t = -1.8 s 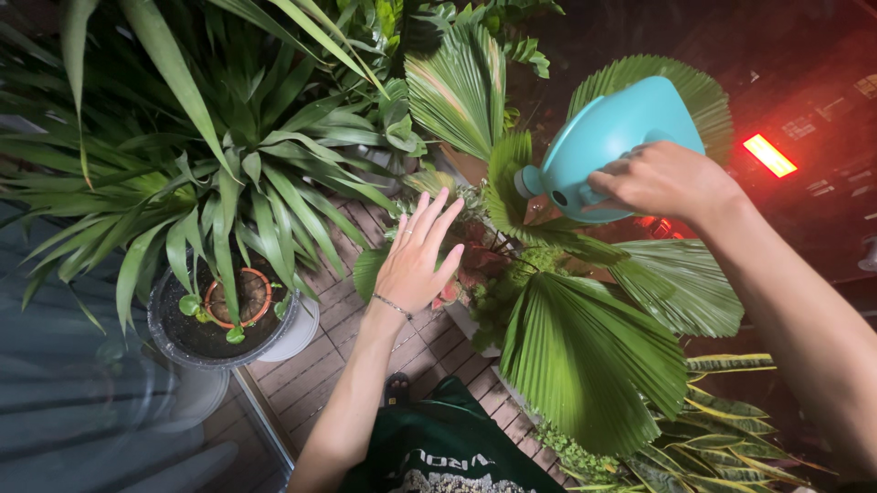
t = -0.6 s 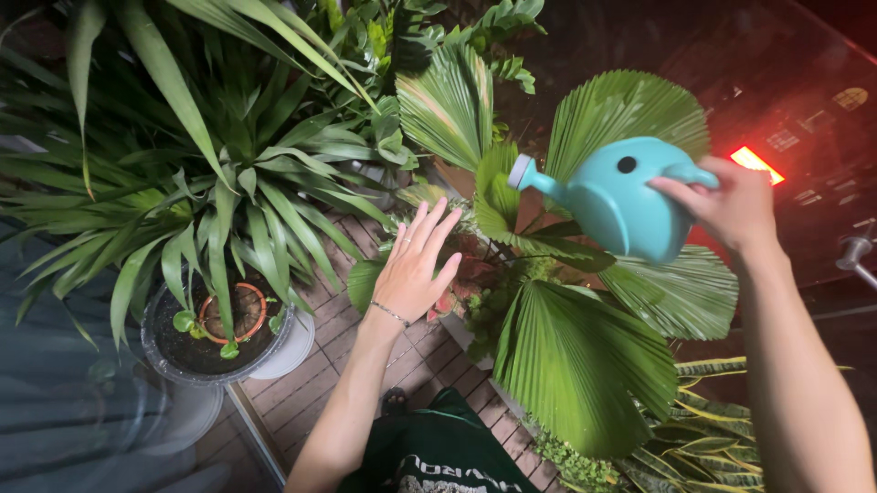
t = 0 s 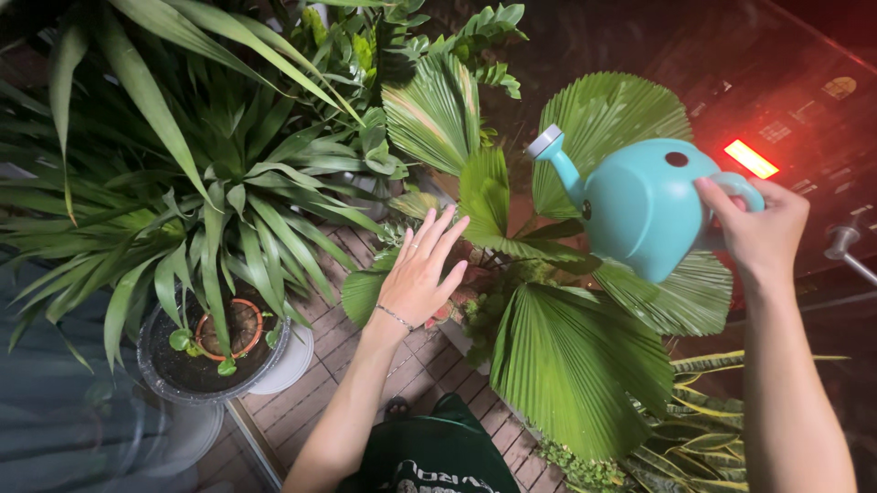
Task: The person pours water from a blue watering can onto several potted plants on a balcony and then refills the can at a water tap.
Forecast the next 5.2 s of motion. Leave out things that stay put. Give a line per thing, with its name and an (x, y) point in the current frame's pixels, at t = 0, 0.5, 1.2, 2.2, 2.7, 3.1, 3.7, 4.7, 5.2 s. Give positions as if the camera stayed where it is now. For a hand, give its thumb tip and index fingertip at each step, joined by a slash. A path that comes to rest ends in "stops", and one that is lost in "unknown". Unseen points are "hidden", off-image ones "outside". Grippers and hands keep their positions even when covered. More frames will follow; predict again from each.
turquoise watering can: (648, 204) (601, 176) (588, 173) (705, 310) outside outside outside outside outside
left hand: (465, 266)/(464, 218) (462, 274)/(460, 226) (454, 279)/(452, 230) (559, 304)/(576, 258) (733, 428)/(775, 388) outside outside outside outside
right hand: (704, 188)/(711, 197) (581, 216)/(607, 197) (583, 224)/(586, 204) (760, 343)/(759, 366) outside outside outside outside outside

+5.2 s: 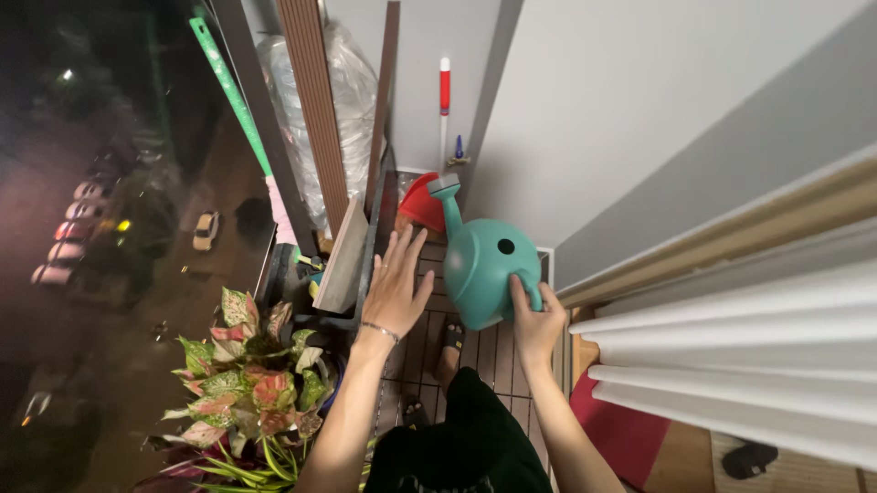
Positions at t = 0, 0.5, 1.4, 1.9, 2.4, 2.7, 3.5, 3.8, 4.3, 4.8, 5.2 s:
turquoise watering can: (491, 270) (466, 195) (431, 199) (432, 190) (439, 186) stops
left hand: (431, 274)/(420, 230) (429, 196)/(422, 158) (428, 161)/(447, 138) (455, 164)/(462, 145) stops
right hand: (514, 281)/(518, 295) (482, 201)/(484, 211) (438, 197)/(444, 208) (440, 183)/(441, 191) (447, 176)/(447, 185) stops

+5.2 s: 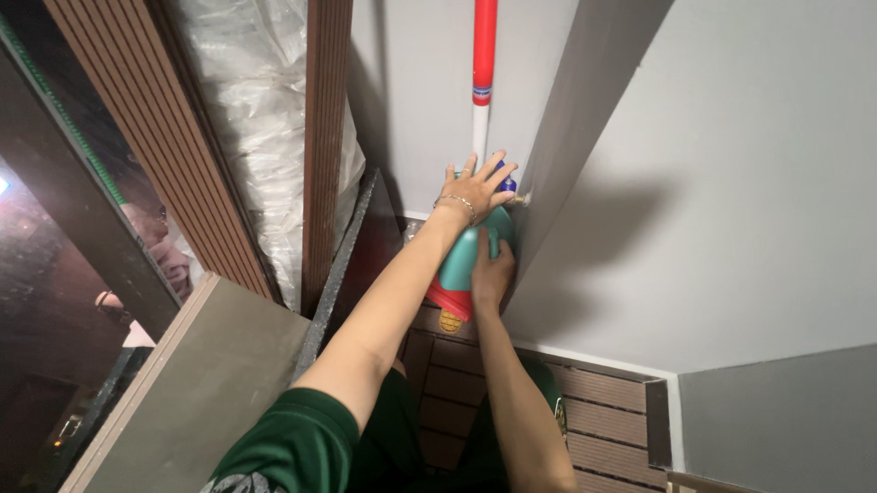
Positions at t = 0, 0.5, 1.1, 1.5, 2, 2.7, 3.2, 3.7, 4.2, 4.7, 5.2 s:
left hand: (512, 196)/(514, 163) (511, 197)/(514, 164) (512, 196)/(514, 164) (511, 195)/(514, 166) (512, 194)/(515, 165) (476, 142)/(485, 152) (522, 186)/(490, 158) (520, 188)/(497, 173) (519, 188)/(497, 174) (519, 189)/(496, 173) (520, 189)/(493, 163)

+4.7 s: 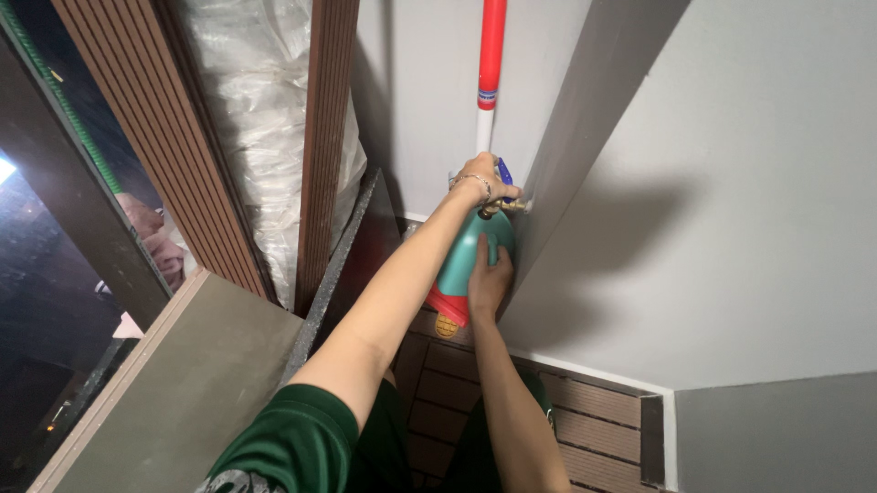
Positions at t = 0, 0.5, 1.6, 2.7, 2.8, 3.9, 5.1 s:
turquoise watering can: (473, 251) (472, 251) (474, 253) (460, 271) (470, 263) hidden hidden
blue tap lever: (504, 173) (504, 173) (512, 176) (417, 41) hidden hidden hidden
left hand: (521, 196)/(499, 178) (522, 196)/(496, 168) (519, 200)/(508, 162) outside outside unknown
right hand: (483, 235)/(476, 256) (482, 235)/(479, 259) (482, 239)/(483, 253) (504, 288)/(507, 304) (529, 270)/(535, 286) unknown

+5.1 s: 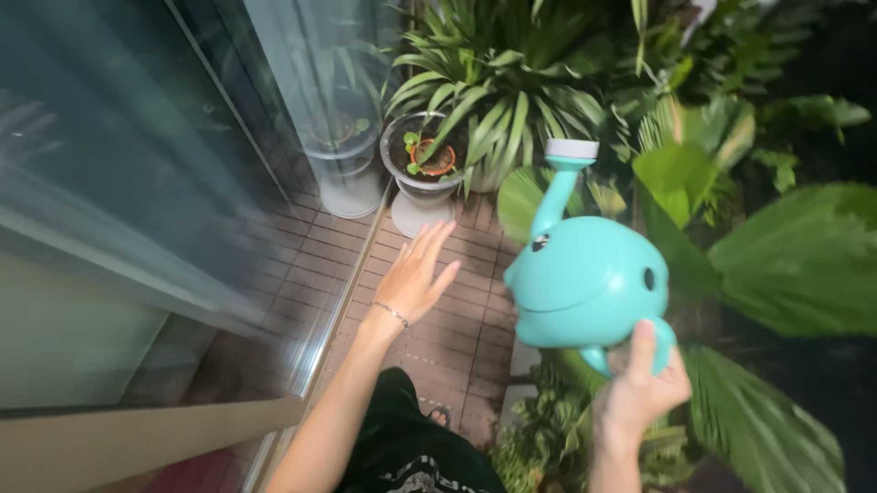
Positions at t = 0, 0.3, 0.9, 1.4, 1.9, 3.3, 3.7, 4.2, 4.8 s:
turquoise watering can: (589, 285) (544, 201) (658, 115) (810, 94) (844, 73) (825, 0) outside (824, 2) (828, 15)
left hand: (458, 268)/(448, 223) (442, 191)/(432, 155) (512, 87)/(518, 52) (619, 60)/(634, 28) (683, 53)/(706, 18) (695, 29)/outside stops
right hand: (646, 327)/(637, 330) (589, 221)/(586, 227) (715, 125)/(711, 132) outside/(876, 100) outside outside outside outside outside

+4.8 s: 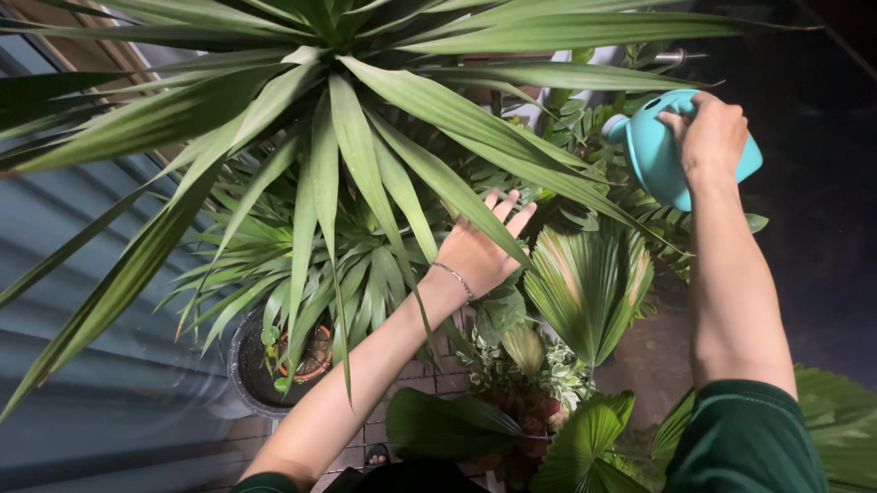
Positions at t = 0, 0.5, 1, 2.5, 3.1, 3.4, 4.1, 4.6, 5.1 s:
turquoise watering can: (678, 148) (651, 144) (641, 118) (641, 335) (534, 306) (498, 260) (457, 192) (451, 165) (447, 160)
left hand: (524, 254)/(529, 203) (520, 255)/(525, 204) (514, 255)/(519, 206) (437, 409)/(443, 349) (358, 432)/(348, 372) (331, 422)/(316, 363) (295, 371)/(270, 316) (281, 356)/(255, 303) (286, 347)/(261, 295)
right hand: (661, 118)/(690, 104) (636, 111)/(664, 103) (640, 92)/(655, 96) (721, 352)/(723, 365) (572, 283)/(589, 297) (512, 222)/(535, 220) (444, 152)/(456, 124) (420, 131)/(425, 107) (420, 138)/(423, 117)

